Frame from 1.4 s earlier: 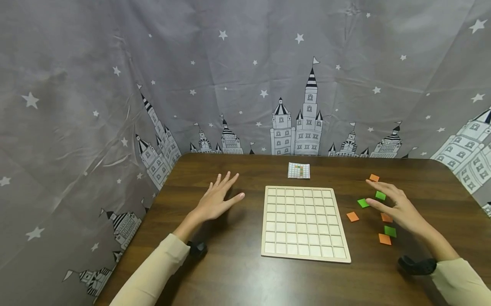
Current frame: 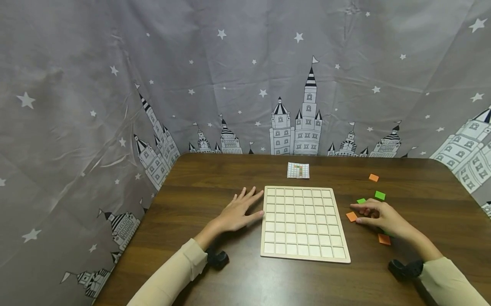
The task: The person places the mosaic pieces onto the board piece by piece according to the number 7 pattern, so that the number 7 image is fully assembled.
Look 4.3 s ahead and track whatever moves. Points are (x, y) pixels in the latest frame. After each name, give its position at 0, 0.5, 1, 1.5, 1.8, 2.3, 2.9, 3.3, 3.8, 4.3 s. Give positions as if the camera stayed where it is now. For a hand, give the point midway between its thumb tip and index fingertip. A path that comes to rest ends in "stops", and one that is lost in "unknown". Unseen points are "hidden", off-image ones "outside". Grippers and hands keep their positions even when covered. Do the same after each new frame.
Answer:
orange square mosaic tile: (351, 217) (351, 217) (352, 217) (354, 207) (353, 203) (348, 199) (335, 196) (325, 194) (311, 192) (298, 193)
right hand: (343, 213) (344, 215) (344, 216) (347, 208) (346, 204) (340, 201) (327, 198) (317, 196) (304, 193) (291, 194)

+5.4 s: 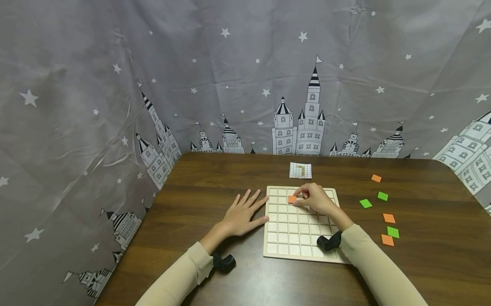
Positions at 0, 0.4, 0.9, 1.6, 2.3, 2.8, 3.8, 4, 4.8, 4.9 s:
right hand: (284, 200) (283, 200) (291, 193) (318, 190) (344, 191) (354, 197) (357, 203) (357, 203) (356, 199) (355, 198)

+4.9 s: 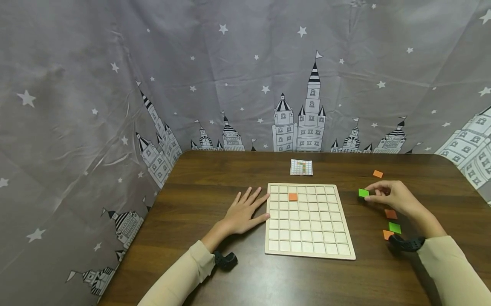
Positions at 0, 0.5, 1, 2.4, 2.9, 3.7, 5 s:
green square mosaic tile: (364, 193) (353, 190) (342, 188) (305, 194) stops
right hand: (356, 194) (345, 192) (334, 190) (297, 195) (295, 197) (293, 197) (340, 205)

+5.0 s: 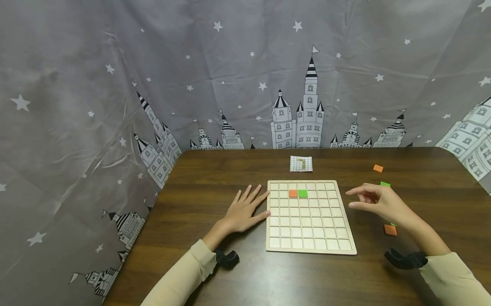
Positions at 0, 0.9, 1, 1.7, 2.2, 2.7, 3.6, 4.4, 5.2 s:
orange square mosaic tile: (390, 229) (390, 229) (390, 229) (390, 229) (391, 230) (391, 231) (383, 214) (360, 200) (334, 191)
right hand: (339, 201) (382, 220) (384, 223) (382, 229) (382, 231) (383, 231) (375, 215) (352, 201) (325, 192)

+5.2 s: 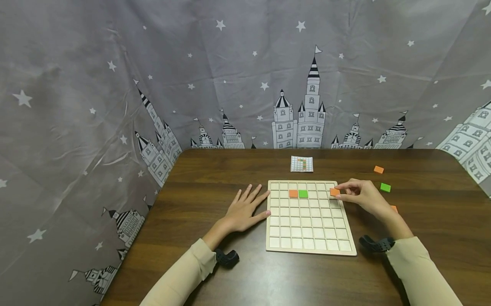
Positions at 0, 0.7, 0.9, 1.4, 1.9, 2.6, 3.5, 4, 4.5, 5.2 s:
orange square mosaic tile: (335, 192) (316, 190) (314, 191) stops
right hand: (326, 193) (308, 190) (306, 191) (304, 193) (304, 194) (308, 189) (350, 195) (377, 206) (388, 217) (388, 224)

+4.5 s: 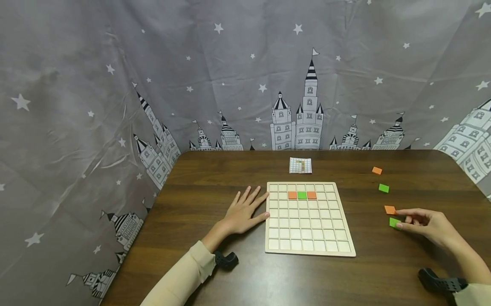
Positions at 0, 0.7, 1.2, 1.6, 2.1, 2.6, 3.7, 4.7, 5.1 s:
green square mosaic tile: (394, 223) (395, 223) (395, 222) (393, 217) (378, 207) (354, 199) (316, 199) (313, 203) (313, 204)
right hand: (386, 218) (387, 224) (387, 224) (385, 217) (371, 207) (345, 201) (308, 201) (305, 204) (305, 205)

